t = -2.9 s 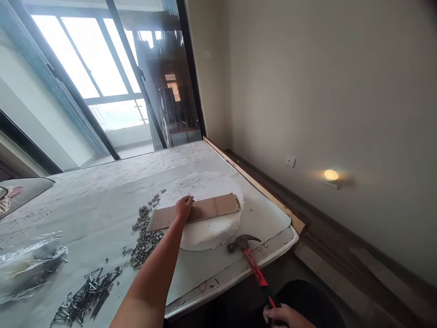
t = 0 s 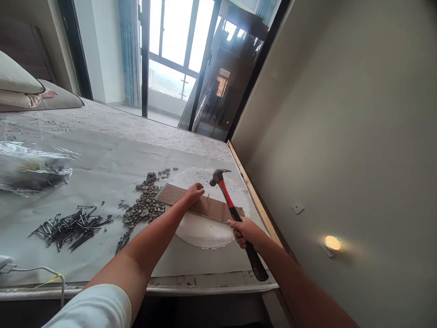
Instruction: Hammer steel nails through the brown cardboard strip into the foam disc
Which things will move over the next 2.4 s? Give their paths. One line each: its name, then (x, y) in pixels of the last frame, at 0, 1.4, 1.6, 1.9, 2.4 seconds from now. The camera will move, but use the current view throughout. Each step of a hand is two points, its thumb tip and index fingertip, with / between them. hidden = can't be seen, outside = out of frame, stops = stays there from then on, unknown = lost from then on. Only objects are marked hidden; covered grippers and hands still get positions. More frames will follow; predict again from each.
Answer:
red and black claw hammer: (235, 215) outside outside stops
right hand: (226, 221)/(235, 226) outside outside outside outside

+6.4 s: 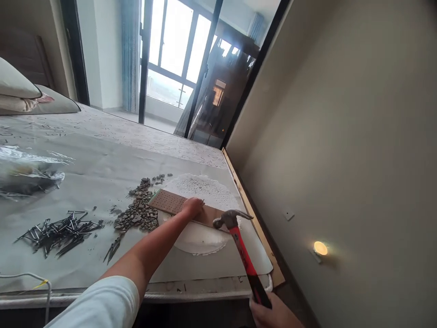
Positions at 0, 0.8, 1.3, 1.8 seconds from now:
left hand: (205, 203)/(203, 208) (195, 198)/(199, 198) (195, 194)/(197, 194) (195, 191)/(196, 193)

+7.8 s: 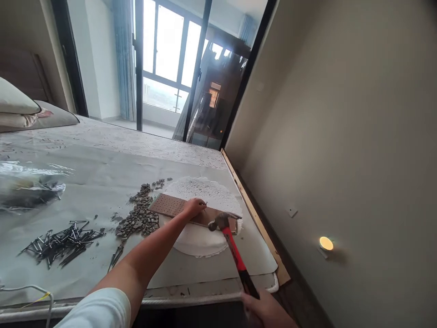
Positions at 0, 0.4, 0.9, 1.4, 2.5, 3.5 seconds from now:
red and black claw hammer: (240, 265) (234, 219) (227, 229) (229, 228) outside outside
left hand: (207, 206)/(206, 207) (205, 207)/(205, 208) (205, 207)/(205, 208) (204, 208)/(205, 210) (145, 197)/(144, 201) (137, 241)/(129, 241)
right hand: (239, 281)/(245, 295) (224, 227)/(235, 234) (219, 229)/(230, 233) (220, 229)/(231, 233) outside outside

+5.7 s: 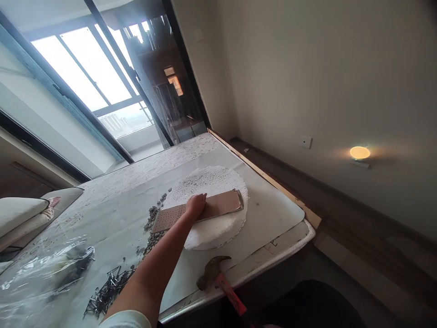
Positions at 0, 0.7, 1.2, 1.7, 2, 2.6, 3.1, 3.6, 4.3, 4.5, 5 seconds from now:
red and black claw hammer: hidden hidden (238, 232) (216, 214) (213, 221) (216, 209) (224, 234) (230, 326) (238, 320) stops
left hand: (206, 195)/(203, 204) (205, 197)/(203, 205) (202, 201)/(204, 201) (201, 203)/(204, 203) (202, 203)/(204, 203) (200, 205)/(202, 201) (189, 197)/(192, 199) (139, 239)/(141, 247) unknown

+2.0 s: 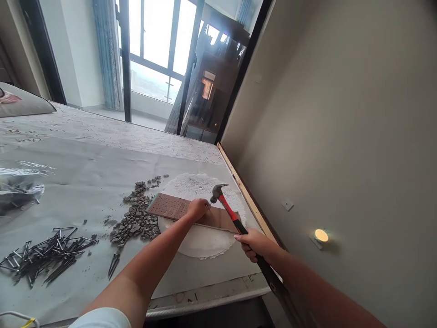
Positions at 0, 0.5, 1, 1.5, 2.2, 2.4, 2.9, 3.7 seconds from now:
red and black claw hammer: (241, 230) (247, 221) (247, 246) outside outside stops
left hand: (210, 206)/(210, 207) (208, 206)/(210, 204) (206, 195)/(206, 198) (142, 206)/(136, 215) unknown
right hand: (234, 232)/(246, 236) (236, 228)/(246, 232) (244, 263)/(250, 272) outside outside outside outside outside

